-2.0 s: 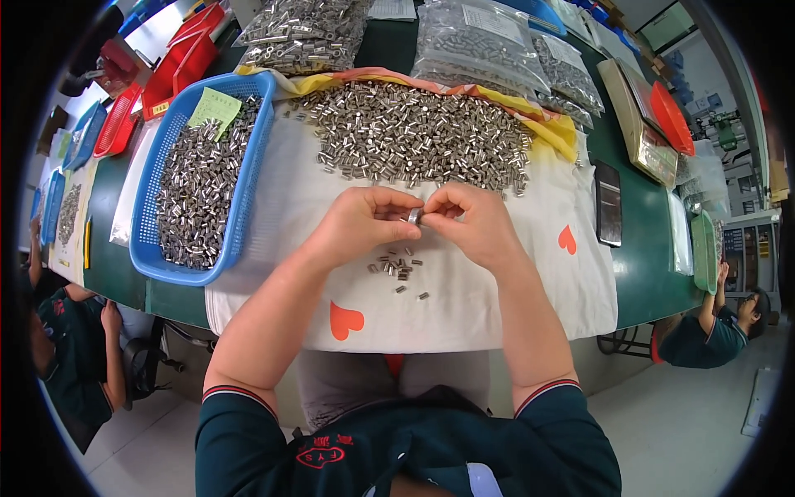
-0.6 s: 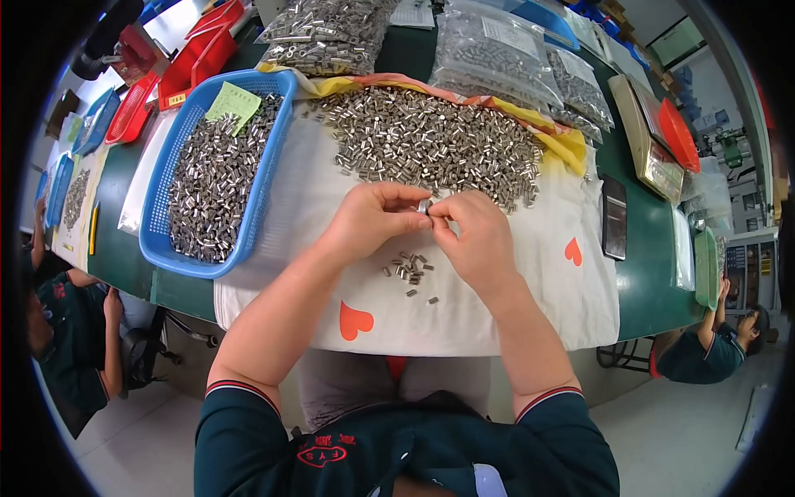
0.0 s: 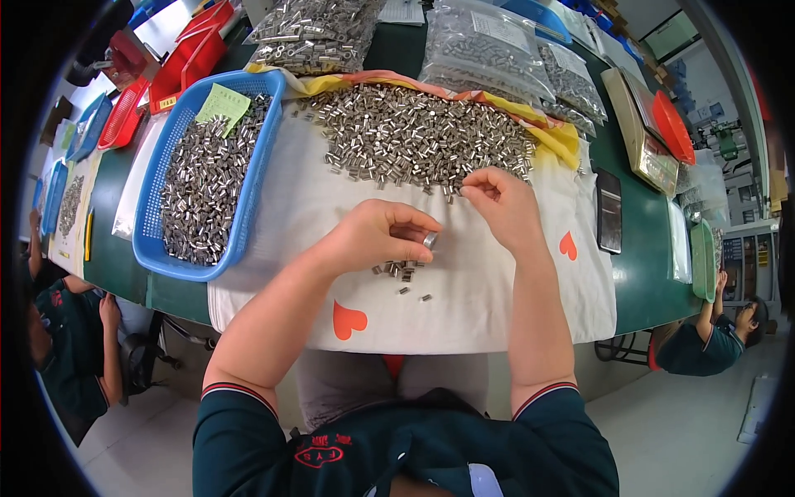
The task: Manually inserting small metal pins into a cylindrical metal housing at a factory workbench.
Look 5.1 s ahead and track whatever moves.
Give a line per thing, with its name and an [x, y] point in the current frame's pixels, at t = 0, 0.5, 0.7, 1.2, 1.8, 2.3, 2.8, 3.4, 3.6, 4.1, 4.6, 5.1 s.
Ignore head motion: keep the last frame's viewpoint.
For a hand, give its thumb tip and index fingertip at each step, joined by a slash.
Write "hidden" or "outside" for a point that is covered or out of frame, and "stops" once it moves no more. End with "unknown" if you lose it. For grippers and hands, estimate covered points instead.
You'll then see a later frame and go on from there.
cylindrical metal ring housing: [430, 241] [419, 218] [415, 207] [418, 209] [420, 222] [415, 215] [416, 219] [385, 203] [386, 206] [394, 239] [400, 211] [412, 211]
small metal pin: [426, 228] [430, 246] [430, 246] [430, 246] hidden hidden hidden hidden hidden hidden hidden hidden
small metal pin: hidden [446, 202] [445, 195] [424, 212] [429, 220] hidden hidden hidden hidden hidden hidden hidden
small metal pin: hidden hidden hidden hidden hidden hidden [429, 206] [400, 208] [406, 212] hidden hidden hidden
small metal pin: hidden hidden hidden hidden hidden hidden hidden hidden hidden hidden [435, 191] [420, 213]
left hand: [426, 255]/[434, 230] [418, 234]/[425, 208] [415, 223]/[421, 198] [415, 222]/[418, 198] [418, 238]/[426, 215] [416, 231]/[423, 210] [419, 239]/[428, 216] [384, 215]/[392, 191] [384, 217]/[394, 192] [389, 253]/[401, 224] [400, 224]/[408, 200] [411, 225]/[416, 199]
right hand: [458, 201]/[458, 196] [454, 209]/[456, 202] [452, 207]/[453, 202] [431, 218]/[432, 212] [442, 215]/[441, 211] [435, 211]/[431, 207] [439, 206]/[436, 201] [409, 214]/[409, 210] [416, 220]/[417, 214] [431, 190]/[431, 189] [441, 201]/[439, 198] [425, 220]/[427, 213]

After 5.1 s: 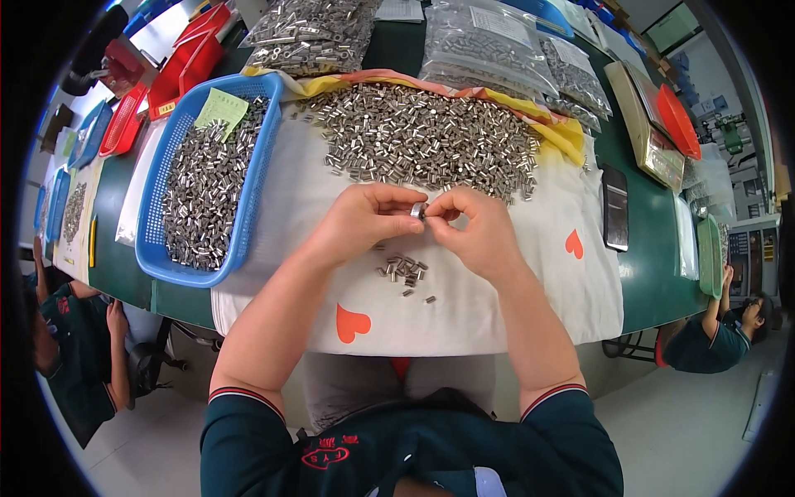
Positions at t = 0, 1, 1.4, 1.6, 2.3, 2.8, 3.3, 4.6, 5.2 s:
cylindrical metal ring housing: [417, 211] [434, 243] [417, 205] [417, 210] [434, 250] [420, 208] [417, 208] [416, 204] [419, 210]
small metal pin: hidden hidden hidden hidden hidden [438, 194] [423, 210] hidden hidden
left hand: [416, 226]/[421, 199] [427, 258]/[438, 233] [416, 218]/[420, 193] [417, 222]/[421, 196] [428, 262]/[436, 236] [420, 225]/[425, 200] [419, 221]/[421, 197] [415, 218]/[419, 194] [419, 226]/[421, 200]
right hand: [431, 220]/[432, 214] [441, 204]/[442, 199] [436, 213]/[432, 204] [434, 217]/[432, 209] [453, 197]/[456, 190] [445, 203]/[445, 200] [430, 219]/[433, 211] [437, 210]/[433, 202] [434, 217]/[433, 212]

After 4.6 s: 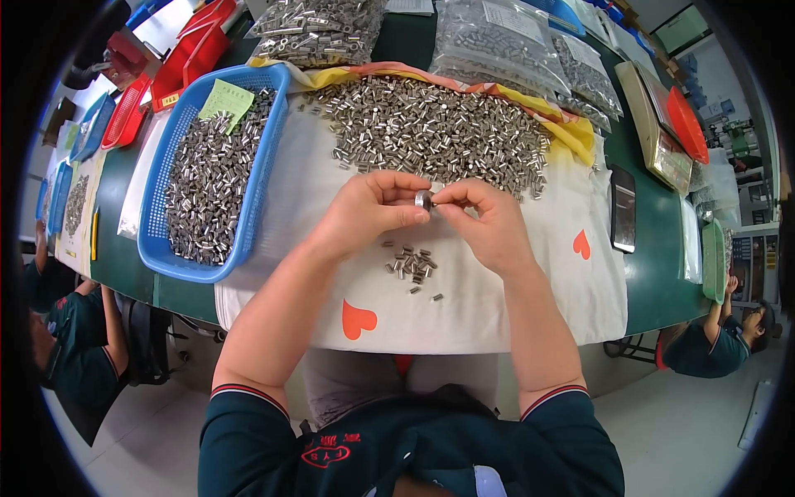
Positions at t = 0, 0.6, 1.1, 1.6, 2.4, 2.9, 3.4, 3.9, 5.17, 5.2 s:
cylindrical metal ring housing: [424, 200] [426, 206] [438, 252] [427, 198] [437, 231] [429, 202] [426, 198] [437, 231] [430, 208] [429, 212]
small metal pin: hidden hidden hidden hidden hidden [451, 193] [432, 201] hidden hidden hidden
left hand: [423, 214]/[427, 189] [426, 223]/[428, 196] [433, 271]/[443, 243] [425, 215]/[429, 189] [435, 247]/[441, 221] [428, 216]/[432, 189] [424, 213]/[425, 187] [434, 247]/[441, 221] [430, 224]/[432, 198] [430, 227]/[432, 201]
right hand: [445, 206]/[441, 199] [442, 214]/[441, 209] [437, 195]/[433, 185] [445, 204]/[446, 194] [455, 204]/[456, 198] [454, 199]/[456, 193] [441, 208]/[439, 200] [465, 197]/[463, 192] [447, 212]/[447, 204] [447, 213]/[448, 206]

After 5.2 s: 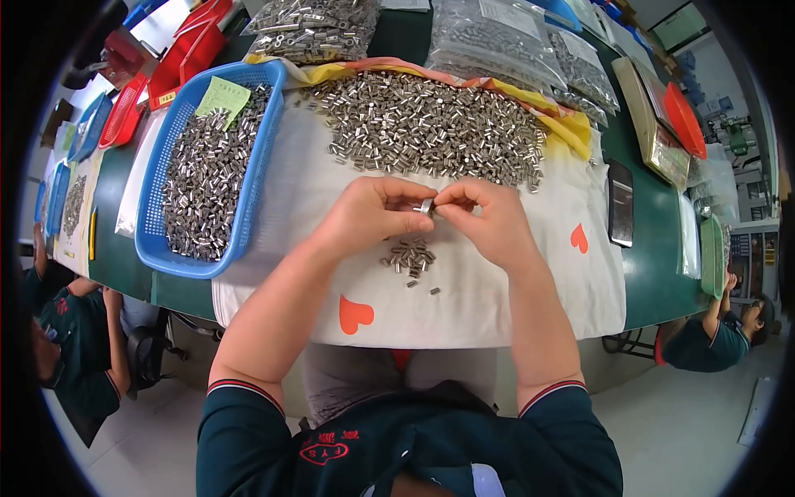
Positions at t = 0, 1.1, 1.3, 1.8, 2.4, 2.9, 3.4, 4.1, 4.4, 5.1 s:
cylindrical metal ring housing: [426, 206] [424, 200] [421, 193] [424, 199] [436, 245] [424, 199] [422, 198] [436, 235] [433, 219] [424, 196]
small metal pin: hidden hidden [444, 196] [429, 203] hidden hidden hidden hidden hidden hidden
small metal pin: hidden hidden hidden hidden hidden [450, 186] [429, 202] hidden hidden hidden
small metal pin: hidden hidden hidden hidden hidden hidden hidden hidden [445, 184] [429, 201]
left hand: [427, 221]/[430, 196] [424, 216]/[430, 191] [420, 205]/[424, 180] [423, 214]/[424, 188] [432, 258]/[440, 229] [425, 215]/[430, 188] [422, 214]/[422, 187] [434, 255]/[439, 228] [430, 236]/[438, 211] [424, 210]/[423, 188]
right hand: [445, 207]/[445, 200] [449, 196]/[451, 193] [452, 202]/[454, 196] [438, 209]/[441, 204] [470, 187]/[472, 183] [457, 195]/[458, 193] [436, 208]/[438, 199] [458, 180]/[461, 176] [453, 193]/[456, 192] [438, 209]/[442, 207]

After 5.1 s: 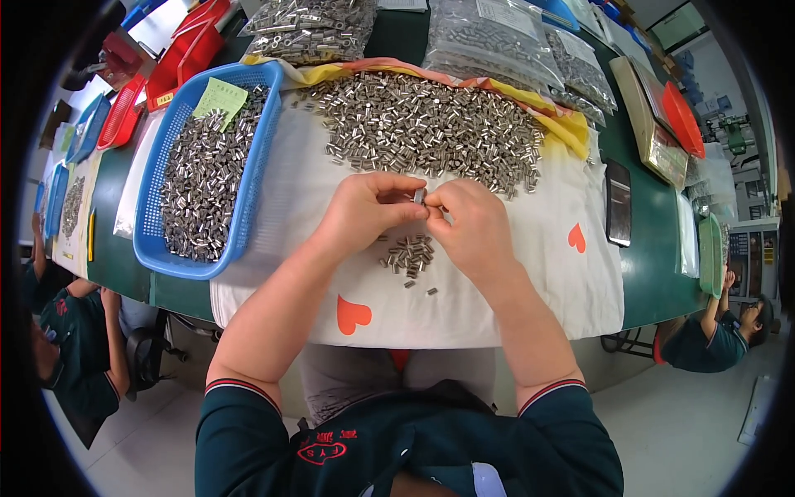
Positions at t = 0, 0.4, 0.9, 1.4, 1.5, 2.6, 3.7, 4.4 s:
cylindrical metal ring housing: [420, 196] [421, 200] [431, 231] [420, 202] [424, 199] [441, 244] [422, 198] [424, 203]
small metal pin: hidden hidden hidden [466, 182] [448, 191] hidden hidden hidden
left hand: [420, 211]/[419, 188] [422, 214]/[424, 188] [427, 250]/[434, 223] [421, 219]/[429, 194] [422, 212]/[427, 188] [433, 260]/[442, 233] [423, 212]/[428, 185] [425, 224]/[431, 198]
right hand: [434, 209]/[439, 207] [438, 211]/[442, 204] [471, 189]/[471, 186] [472, 186]/[471, 179] [454, 197]/[452, 190] [460, 189]/[462, 182] [438, 205]/[437, 199] [457, 192]/[458, 188]

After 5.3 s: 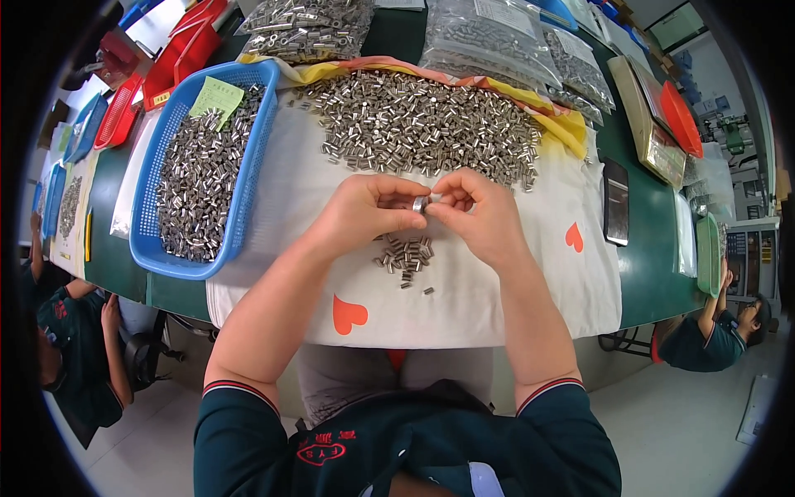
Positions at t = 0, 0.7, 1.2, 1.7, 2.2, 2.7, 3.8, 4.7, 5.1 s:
cylindrical metal ring housing: [419, 204] [418, 197] [419, 199] [431, 243] [421, 198] [415, 196] [418, 194] [418, 193] [424, 217]
small metal pin: hidden [440, 193] [425, 201] hidden hidden hidden hidden hidden hidden
small metal pin: hidden hidden hidden hidden [440, 197] [422, 198] hidden hidden hidden
small metal pin: hidden hidden hidden hidden hidden hidden [448, 180] [424, 195] hidden
left hand: [423, 219]/[426, 193] [420, 213]/[425, 187] [418, 213]/[421, 187] [427, 261]/[436, 233] [419, 212]/[425, 186] [418, 208]/[421, 183] [419, 208]/[425, 183] [418, 207]/[420, 181] [423, 234]/[429, 208]
right hand: [440, 204]/[441, 197] [453, 197]/[452, 191] [439, 207]/[437, 198] [472, 182]/[478, 184] [448, 204]/[448, 199] [433, 207]/[432, 195] [458, 192]/[453, 184] [436, 204]/[434, 196] [467, 185]/[463, 180]

